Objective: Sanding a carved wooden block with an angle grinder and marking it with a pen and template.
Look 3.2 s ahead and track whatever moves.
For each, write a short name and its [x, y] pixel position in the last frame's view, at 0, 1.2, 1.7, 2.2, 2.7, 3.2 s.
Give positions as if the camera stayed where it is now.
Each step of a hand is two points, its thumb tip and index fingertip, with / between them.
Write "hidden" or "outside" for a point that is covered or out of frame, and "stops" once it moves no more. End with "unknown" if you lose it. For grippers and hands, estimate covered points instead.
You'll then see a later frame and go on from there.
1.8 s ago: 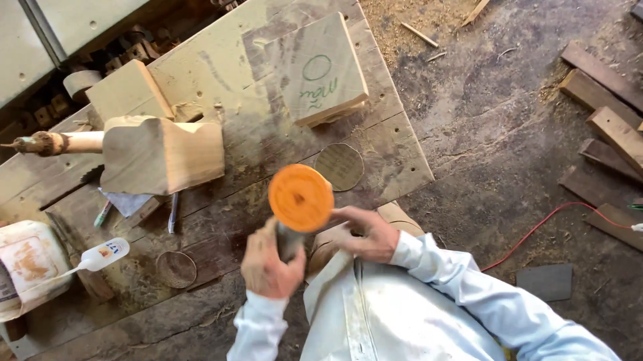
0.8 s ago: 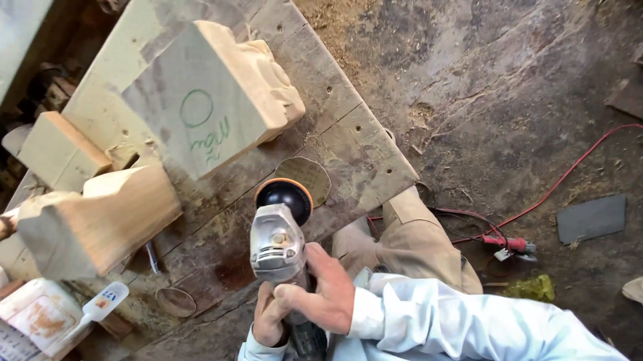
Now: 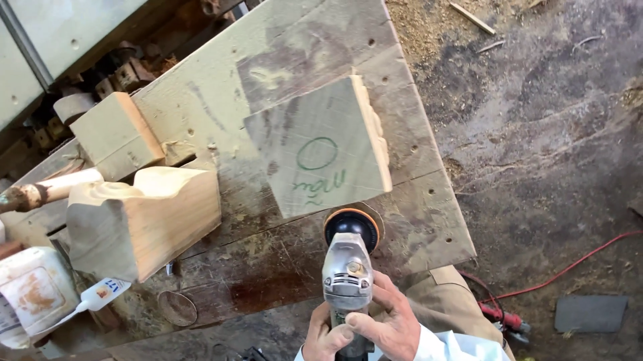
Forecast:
angle grinder with orange pad: [348, 287] [356, 281] [356, 280] [358, 281] [349, 305] [342, 291]
left hand: [345, 318]/[353, 300] [359, 319]/[352, 289] [358, 315]/[363, 286] [349, 314]/[364, 288] [355, 312]/[365, 290] [357, 312]/[363, 290]
right hand: [350, 318]/[345, 296] [349, 308]/[343, 294] [352, 308]/[346, 295] [364, 309]/[365, 283] [319, 264]/[340, 260] [323, 268]/[330, 265]

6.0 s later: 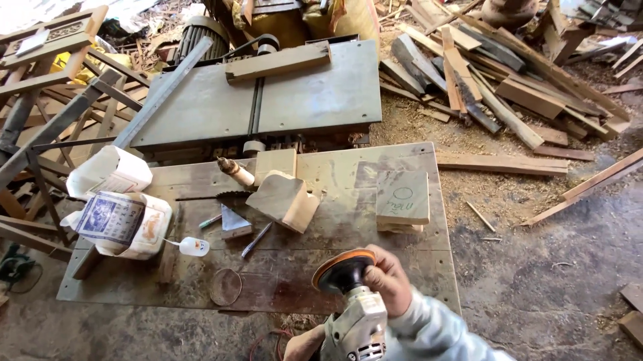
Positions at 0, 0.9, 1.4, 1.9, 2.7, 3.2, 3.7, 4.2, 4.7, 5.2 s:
angle grinder with orange pad: [358, 333] [334, 320] [337, 310] [360, 326] [374, 282] [406, 257] [375, 332] [325, 346] [329, 313] [429, 316]
right hand: [366, 271]/[359, 265] [352, 258]/[356, 254] [354, 260]/[334, 257] [374, 272]/[353, 249] [366, 325]/[354, 294] [379, 279]/[383, 265] [357, 338]/[360, 315] [329, 350]/[337, 325] [338, 317]/[345, 306] [416, 302]/[417, 298]

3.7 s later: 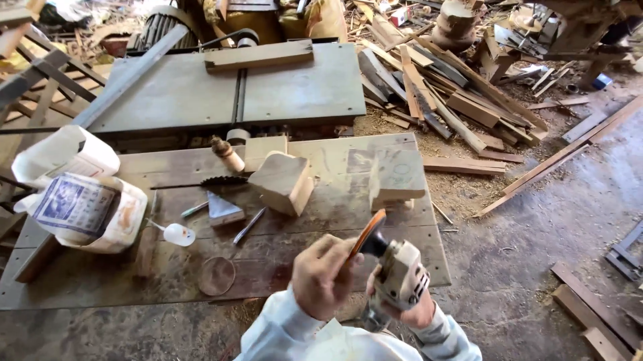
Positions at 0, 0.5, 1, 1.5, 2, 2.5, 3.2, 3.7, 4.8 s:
angle grinder with orange pad: [400, 281] [352, 301] [351, 273] [433, 274] [432, 317] [412, 308] [386, 297] [389, 297] [426, 298]
red sanding disc with olive backing: hidden hidden hidden hidden hidden hidden [361, 265] [362, 264] [410, 258]
worn brown sanding disc: [216, 276] [216, 276] [216, 276] [216, 276] [216, 276] [212, 281] [333, 267] [310, 271] hidden
left hand: [360, 266]/[355, 239] [312, 268]/[316, 264] [329, 288]/[321, 291] [374, 288]/[363, 293] [382, 331]/[383, 321] [253, 305]/[232, 276] [336, 286]/[331, 265] [336, 286]/[332, 265] [249, 292]/[240, 277]
right hand: [373, 299]/[374, 278] [352, 309]/[356, 286] [363, 273]/[364, 266] [419, 264]/[418, 262] unknown

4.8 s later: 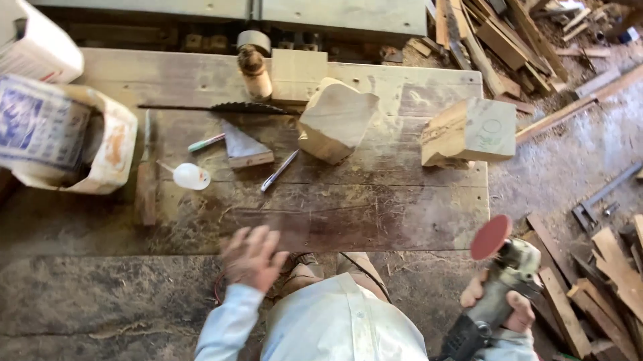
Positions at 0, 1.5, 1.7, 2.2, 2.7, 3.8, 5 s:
angle grinder with orange pad: [507, 283] [440, 221] [444, 214] [510, 187] [434, 204] [427, 212] [606, 313]
unmarked carved wooden block: [337, 120] [353, 185] [355, 186] [363, 184] [356, 186] [351, 186] [405, 209]
left hand: [286, 250]/[276, 234] [350, 221]/[326, 170] [345, 223]/[324, 170] [350, 223]/[323, 171] [350, 225]/[326, 169] [359, 215]/[327, 172] [385, 241]/[375, 190]
right hand: [511, 298]/[485, 276] [428, 253]/[430, 232] [436, 245]/[435, 225] [499, 223]/[500, 208] [432, 239]/[426, 217] [419, 245]/[422, 229] [597, 319]/[580, 292]

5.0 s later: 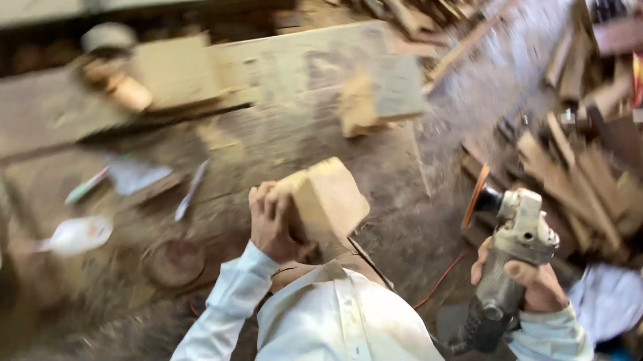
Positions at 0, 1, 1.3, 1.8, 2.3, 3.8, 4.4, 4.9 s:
angle grinder with orange pad: [514, 256] [512, 213] [485, 211] [477, 210] [480, 205] [478, 201] [477, 204] [482, 206]
unmarked carved wooden block: [323, 201] [444, 173] [446, 170] [448, 168] stops
left hand: [316, 233]/[290, 188] [430, 196]/[446, 148] [436, 195]/[447, 148] [442, 192]/[448, 146] stops
right hand: [508, 266]/[494, 238] [512, 213]/[503, 220] [483, 213]/[475, 218] [474, 216]/[466, 219] [475, 213]/[469, 216] [475, 206]/[465, 209] [474, 210]/[467, 214] [477, 213]/[470, 216]

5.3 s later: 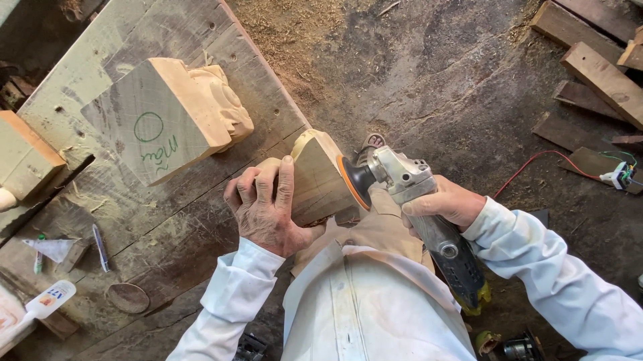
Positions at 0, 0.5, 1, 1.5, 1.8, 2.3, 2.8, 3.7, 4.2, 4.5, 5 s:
angle grinder with orange pad: [417, 195] [408, 181] [404, 185] [404, 183] [407, 186] [404, 187] [396, 175] [400, 178] [402, 184] stops
left hand: [333, 208]/[291, 158] [330, 208]/[292, 157] [330, 207]/[294, 158] [327, 208]/[293, 157] [327, 208]/[292, 157] [321, 207]/[291, 156] [321, 213]/[291, 159] [328, 209]/[293, 158] [325, 207]/[294, 155] stops
right hand: [404, 211]/[401, 209] [396, 194]/[397, 199] [389, 191]/[390, 194] [388, 191]/[391, 196] [390, 196]/[391, 199] [383, 199]/[385, 199] [378, 185]/[363, 178] [385, 185]/[387, 189] [386, 196]/[389, 198] [387, 202]/[387, 200] [386, 199]/[383, 197]

